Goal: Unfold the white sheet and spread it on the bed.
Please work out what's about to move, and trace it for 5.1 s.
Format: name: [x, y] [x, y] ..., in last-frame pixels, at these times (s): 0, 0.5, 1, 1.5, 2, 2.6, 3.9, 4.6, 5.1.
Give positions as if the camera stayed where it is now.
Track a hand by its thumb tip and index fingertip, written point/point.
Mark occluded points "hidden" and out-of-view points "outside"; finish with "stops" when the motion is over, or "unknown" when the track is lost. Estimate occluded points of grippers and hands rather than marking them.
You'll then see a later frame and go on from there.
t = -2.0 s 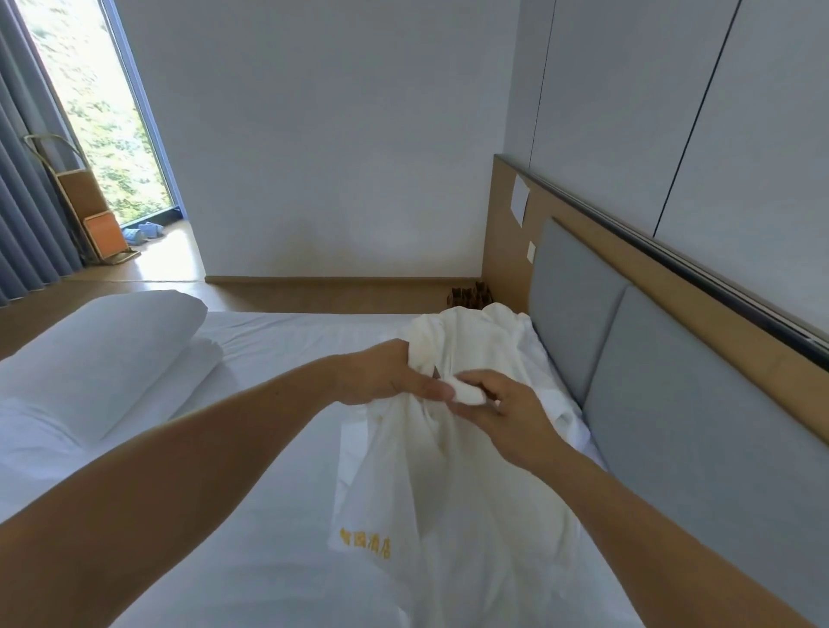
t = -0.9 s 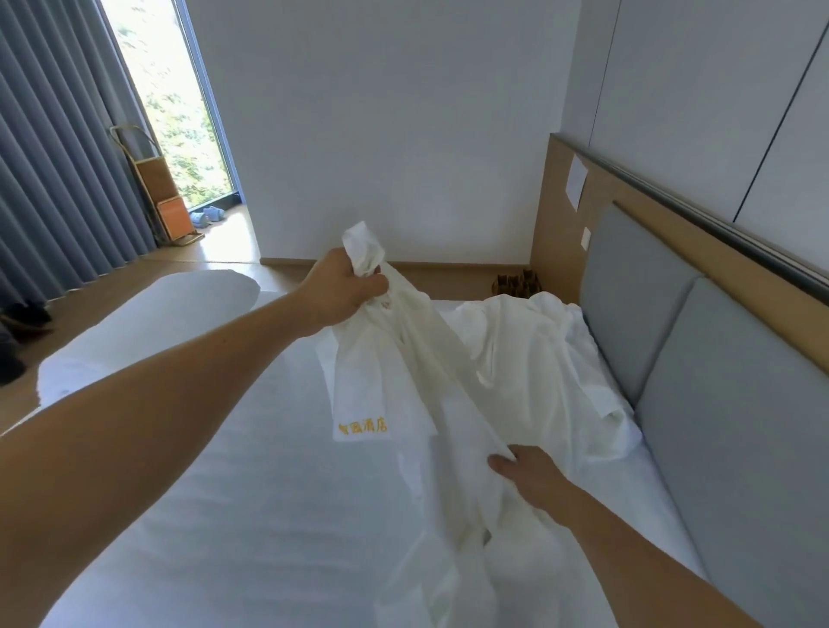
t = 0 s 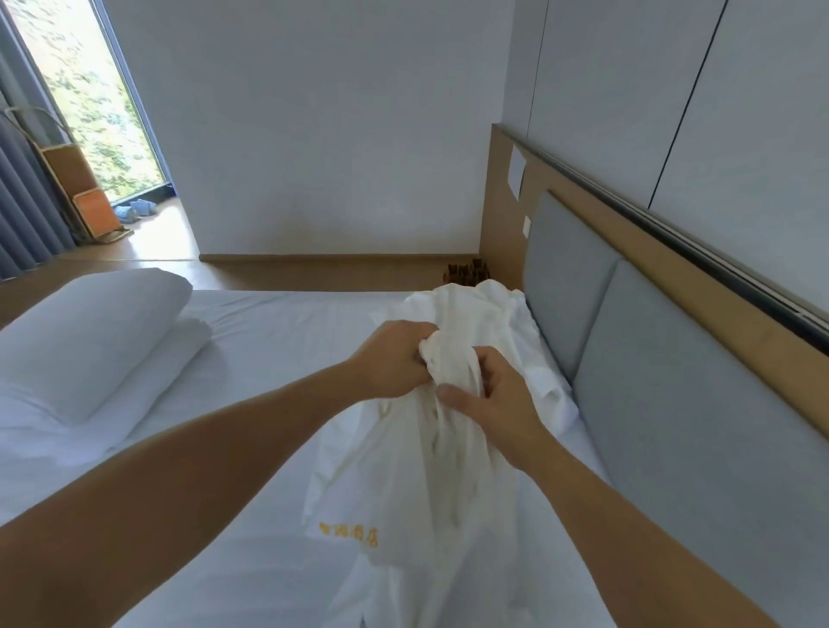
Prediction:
thin white sheet with gold lettering: [440, 447] [403, 391] [460, 411] [443, 369] [439, 392] [454, 423] [519, 365] [496, 457] [500, 359]
left hand: [438, 363]/[434, 362] [350, 244]/[355, 250] [475, 346]/[472, 285] [440, 257]/[443, 253] [398, 340]/[380, 341] [459, 338]/[453, 328] [399, 318]/[395, 310] [379, 466]/[383, 454] [397, 369]/[403, 355]
right hand: [434, 386]/[450, 358] [441, 486]/[439, 485] [493, 241]/[486, 248] [447, 496]/[474, 438] [601, 224]/[588, 223] [476, 384]/[500, 309] [747, 327]/[692, 307] [654, 544]/[652, 545] [663, 325]/[639, 317]

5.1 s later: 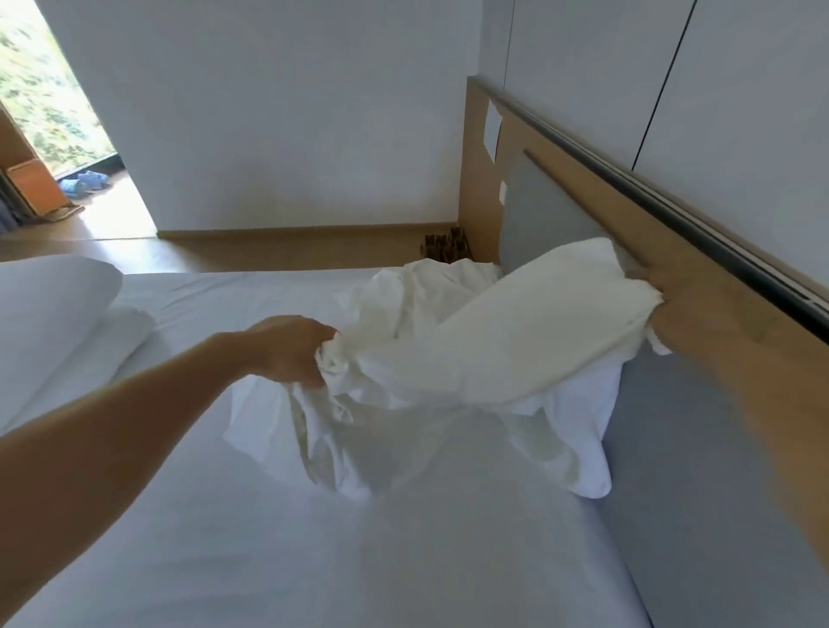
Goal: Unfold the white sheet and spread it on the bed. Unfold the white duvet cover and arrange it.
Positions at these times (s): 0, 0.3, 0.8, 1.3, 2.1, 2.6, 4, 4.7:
thin white sheet with gold lettering: [447, 369] [442, 438] [450, 482] [447, 486] [446, 460] [464, 358] stops
white quilted duvet: [58, 330] [58, 330] [58, 330] [58, 330] [58, 330] [58, 330] [58, 330] outside
left hand: [323, 384]/[332, 365] [362, 545]/[382, 502] [369, 623]/[382, 546] [339, 545]/[342, 510] [370, 487]/[368, 482] [163, 476]/[155, 449] outside outside
right hand: [643, 317]/[616, 306] [630, 503]/[618, 492] outside/[500, 555] [452, 592]/[443, 581] [454, 529]/[457, 501] [248, 473]/[266, 432] outside outside

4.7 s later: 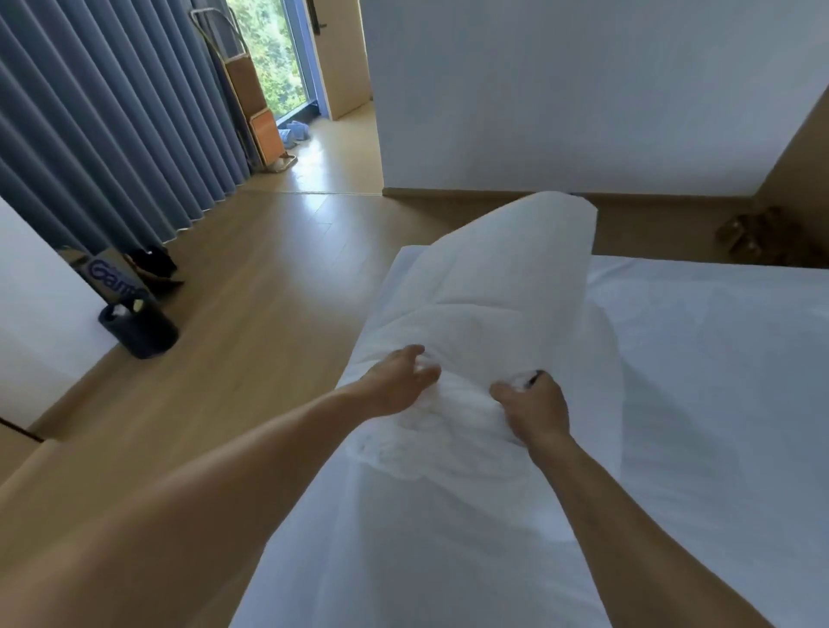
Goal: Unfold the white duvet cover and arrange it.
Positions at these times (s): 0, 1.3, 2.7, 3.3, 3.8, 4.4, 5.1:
white quilted duvet: [486, 363] [412, 354] [455, 379] [462, 373] [453, 363] [452, 367] [443, 365]
left hand: [436, 365]/[422, 344] [320, 298]/[321, 282] [447, 296]/[438, 290] [481, 323]/[470, 316] [459, 316]/[451, 308] [461, 323]/[450, 316] [436, 313]/[426, 308]
right hand: [493, 389]/[509, 393] [294, 324]/[376, 344] [483, 337]/[527, 365] [536, 390]/[604, 421] [508, 389]/[538, 415] [500, 390]/[530, 416] [470, 368]/[525, 396]

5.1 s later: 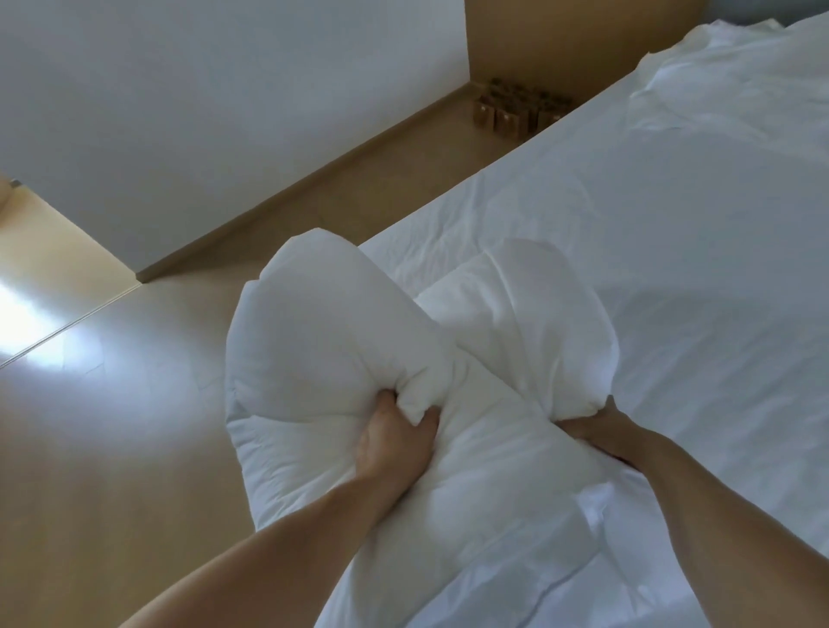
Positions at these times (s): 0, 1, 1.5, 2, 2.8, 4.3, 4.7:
white quilted duvet: [434, 427] [385, 408] [637, 379] [614, 515] [573, 508] [268, 237] [313, 247]
left hand: [433, 402]/[405, 404] [336, 263]/[337, 245] [559, 117]/[552, 77] [528, 271]/[480, 262] [534, 404]/[553, 352] [226, 138]/[252, 110] [234, 193]/[249, 197]
right hand: [545, 433]/[585, 393] [501, 322]/[508, 333] [803, 441]/outside outside outside [232, 134]/[255, 136] [251, 206]/[292, 215]

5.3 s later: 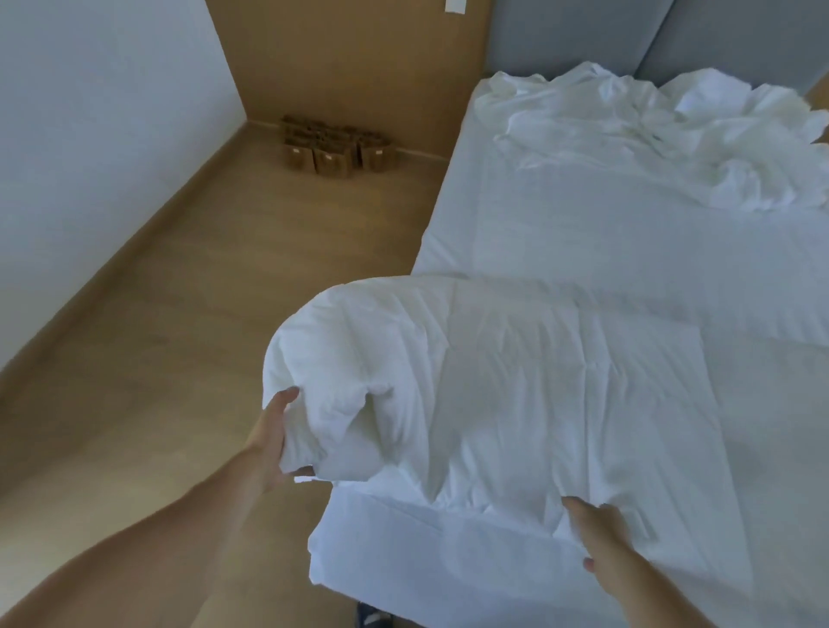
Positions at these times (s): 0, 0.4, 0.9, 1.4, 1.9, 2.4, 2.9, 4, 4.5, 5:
white quilted duvet: [570, 408] [598, 423] [638, 419] [601, 427] [627, 443] [665, 445] [650, 433] [622, 480] [632, 482] [632, 482]
left hand: [306, 392]/[319, 411] [384, 369]/[381, 371] [406, 299]/[397, 306] [373, 372]/[358, 391] [512, 482]/[492, 503] [570, 493]/[561, 500] [566, 500]/[554, 491] outside outside outside
right hand: [563, 504]/[580, 517] [613, 506]/[625, 538] [652, 474]/[649, 480] [639, 496]/[625, 515] [726, 558]/[711, 590] outside/[813, 614] outside outside outside outside

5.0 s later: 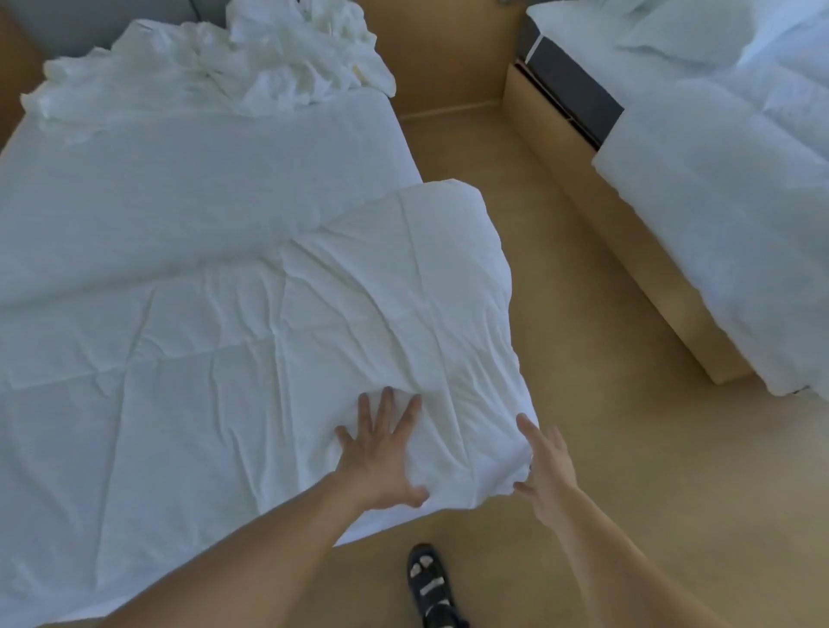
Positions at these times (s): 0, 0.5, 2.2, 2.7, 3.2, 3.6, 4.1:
white quilted duvet: [259, 395] [280, 416] [278, 402] [275, 397] [271, 391] [267, 398] [287, 409]
left hand: [430, 495]/[410, 392] [407, 359]/[409, 333] [454, 347]/[449, 358] unknown
right hand: [515, 416]/[543, 424] [460, 363]/[461, 348] [445, 210]/[439, 228] unknown

